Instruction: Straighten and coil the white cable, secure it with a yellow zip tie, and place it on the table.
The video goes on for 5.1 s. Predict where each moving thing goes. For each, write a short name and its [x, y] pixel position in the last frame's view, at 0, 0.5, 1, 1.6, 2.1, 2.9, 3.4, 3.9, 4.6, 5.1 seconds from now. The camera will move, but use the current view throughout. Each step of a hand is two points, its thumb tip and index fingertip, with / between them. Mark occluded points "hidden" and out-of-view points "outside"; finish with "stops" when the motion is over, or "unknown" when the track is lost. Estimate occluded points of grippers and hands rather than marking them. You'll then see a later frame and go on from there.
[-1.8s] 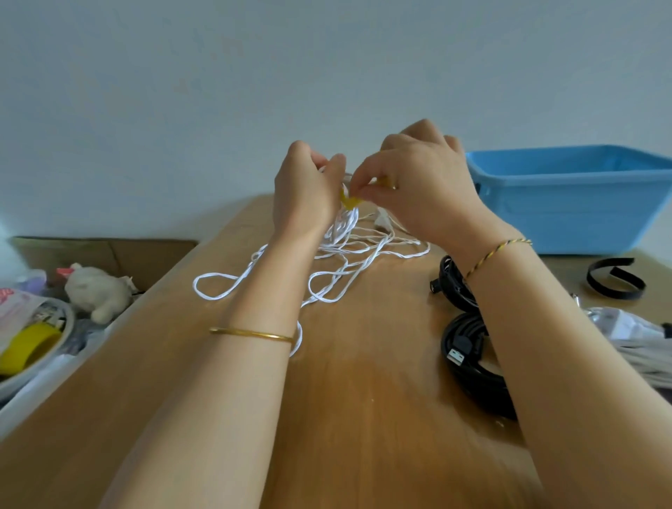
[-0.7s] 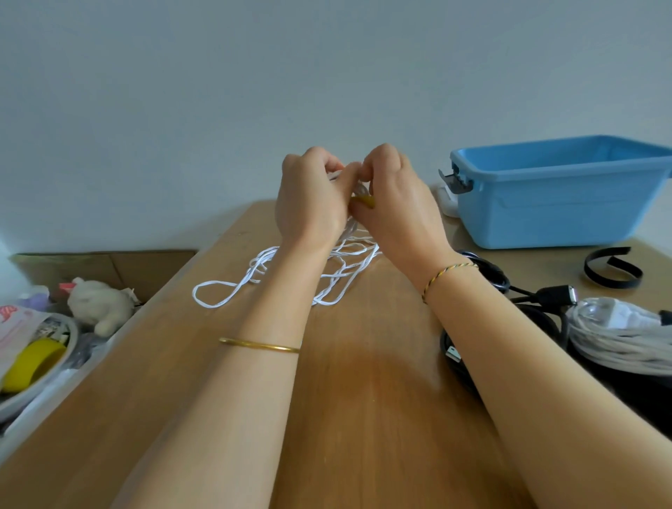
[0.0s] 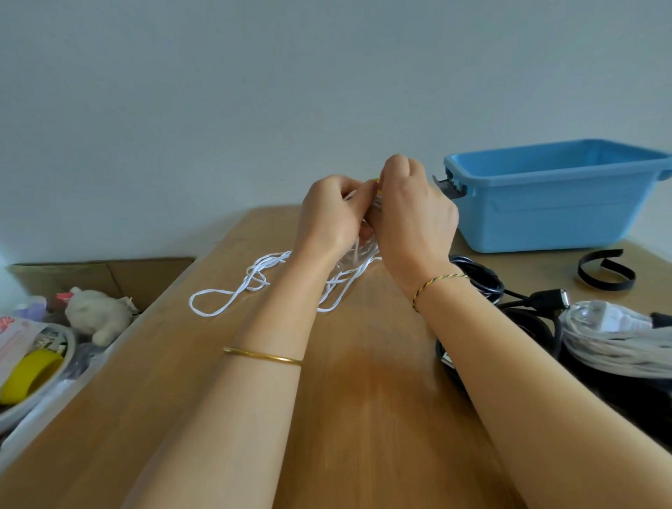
coiled white cable: [362, 231] [349, 229] [362, 225] [355, 230] [345, 229] [357, 237] [377, 228] [388, 224] [376, 222] [368, 235]
yellow cable tie: [377, 186] [363, 198] [366, 192] [358, 192] [344, 191] [377, 195] [377, 198] [380, 192] [367, 186] [372, 203]
left hand: [371, 181]/[369, 211] [344, 184]/[352, 190] [347, 177]/[356, 196] [341, 186]/[346, 190] [327, 189]/[331, 196] [360, 190]/[359, 197] [375, 203]/[373, 192] [373, 192]/[369, 184] [363, 184]/[352, 180] [367, 205]/[359, 196]
right hand: [386, 190]/[390, 181] [360, 211]/[380, 199] [380, 183]/[385, 178] [379, 181]/[379, 174] [361, 194]/[355, 185] [378, 187]/[389, 180] [374, 187]/[395, 156] [383, 171]/[389, 191] [363, 194]/[359, 182] [376, 220]/[370, 189]

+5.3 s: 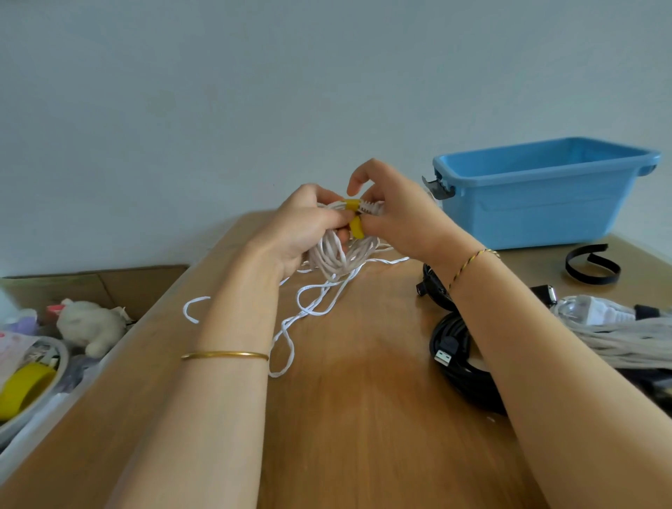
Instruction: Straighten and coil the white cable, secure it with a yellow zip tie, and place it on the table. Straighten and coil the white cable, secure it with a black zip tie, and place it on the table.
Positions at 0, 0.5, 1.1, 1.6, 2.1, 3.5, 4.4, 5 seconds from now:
coiled white cable: [344, 241] [345, 236] [415, 238] [490, 292] stops
yellow cable tie: [354, 212] [353, 191] [414, 199] [486, 256] hidden [487, 260] stops
long twisted white cable: [318, 291] [318, 291] [318, 291] [318, 291] [320, 265] [274, 274] [258, 293] [282, 282]
left hand: [350, 214]/[344, 204] [349, 211]/[355, 203] [409, 210]/[388, 192] [386, 243]/[391, 248] [288, 253]/[300, 258] [283, 218]/[272, 194] [214, 199]/[234, 193] [271, 331]/[280, 351]
right hand: [357, 224]/[350, 192] [353, 191]/[353, 195] [403, 170]/[419, 183] [484, 255]/[487, 244] [432, 201]/[404, 195] [318, 204]/[306, 200] [310, 262]/[282, 257] [303, 211]/[307, 196]

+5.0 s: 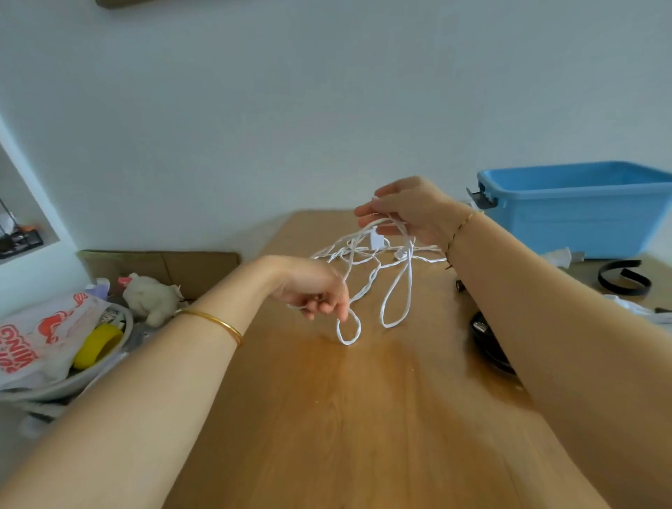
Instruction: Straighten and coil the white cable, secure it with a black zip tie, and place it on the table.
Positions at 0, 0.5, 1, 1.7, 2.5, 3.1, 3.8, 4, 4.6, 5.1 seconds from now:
long twisted white cable: [368, 255] [358, 250] [359, 256] [343, 264] [348, 266] [375, 254] [387, 247] [384, 247] [372, 264] [382, 253]
left hand: [335, 303]/[343, 319] [361, 218]/[365, 213] [311, 176]/[325, 181] [349, 178]/[369, 169] [268, 162]/[270, 145] [349, 199]/[353, 172] [368, 189]/[394, 205] [375, 198]/[399, 216] [293, 165]/[301, 153] [342, 193]/[345, 158]
right hand: [368, 208]/[371, 196] [370, 179]/[355, 176] [395, 225]/[375, 224] [366, 222]/[367, 196] [349, 271]/[354, 273] [369, 178]/[366, 199] [387, 174]/[382, 192] [385, 183]/[387, 198] [363, 246]/[346, 256] [363, 240]/[364, 244]

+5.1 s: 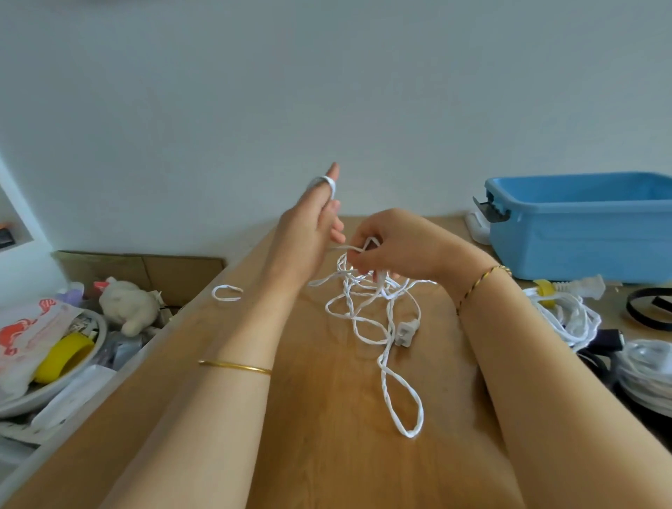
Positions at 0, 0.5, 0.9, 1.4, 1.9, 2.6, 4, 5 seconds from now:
long twisted white cable: [373, 287] [372, 284] [367, 283] [367, 281] [382, 282] [373, 283] [378, 274] [382, 285]
left hand: [329, 201]/[334, 160] [357, 237]/[365, 207] [281, 182]/[278, 185] [314, 193]/[305, 207] [358, 225]/[336, 238] [270, 172]/[296, 150] [341, 184]/[386, 210] [315, 192]/[317, 200]
right hand: [352, 257]/[354, 263] [371, 248]/[361, 237] [394, 272]/[379, 277] [383, 233]/[368, 226] [372, 193]/[367, 194] [364, 208]/[344, 224] [376, 200]/[368, 210] [365, 242]/[339, 245]

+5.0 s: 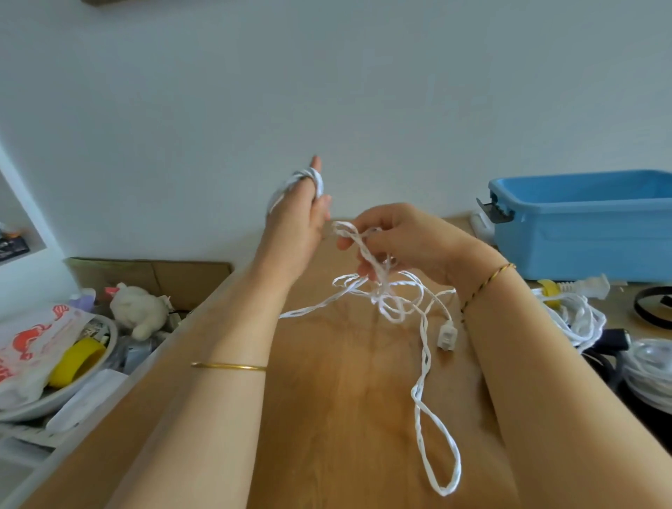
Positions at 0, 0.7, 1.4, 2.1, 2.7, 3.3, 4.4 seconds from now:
left hand: [319, 197]/[321, 205] [295, 203]/[287, 179] [330, 222]/[339, 224] [260, 223]/[260, 231] [312, 222]/[308, 232] [353, 230]/[389, 238] [275, 183]/[270, 163]
right hand: [369, 245]/[343, 248] [397, 248]/[377, 246] [338, 224]/[341, 243] [438, 189]/[429, 204] [360, 202]/[351, 213] [363, 214]/[359, 216] [328, 269]/[340, 276]

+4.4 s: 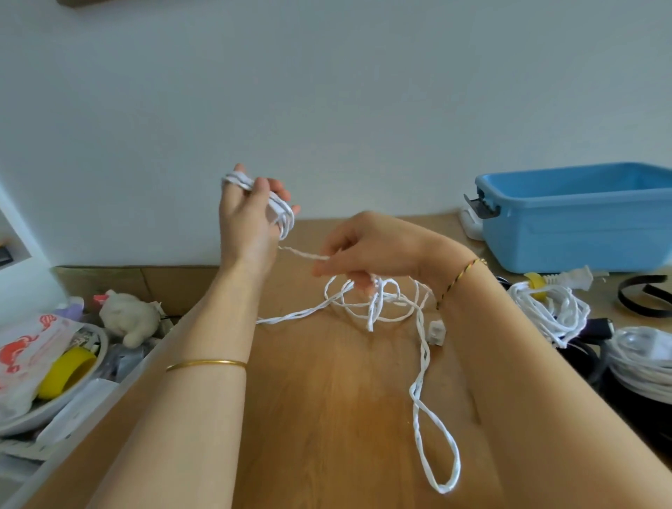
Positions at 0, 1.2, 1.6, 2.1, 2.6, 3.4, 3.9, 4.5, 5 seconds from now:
long twisted white cable: [376, 294] [370, 291] [368, 291] [372, 292] [368, 293] [366, 288] [358, 294] [359, 299] [363, 280]
left hand: [262, 185]/[256, 165] [247, 163]/[258, 179] [300, 193]/[306, 214] [299, 196]/[322, 234] [255, 173]/[282, 187] [348, 219]/[352, 246] [267, 164]/[295, 157] [263, 176]/[273, 178] [368, 226]/[351, 249]
right hand: [318, 270]/[329, 277] [391, 264]/[397, 274] [312, 247]/[319, 214] [371, 200]/[375, 213] [400, 252]/[396, 266] [390, 188]/[384, 194] [331, 253]/[321, 264] [318, 285]/[318, 304] [364, 203]/[358, 203]

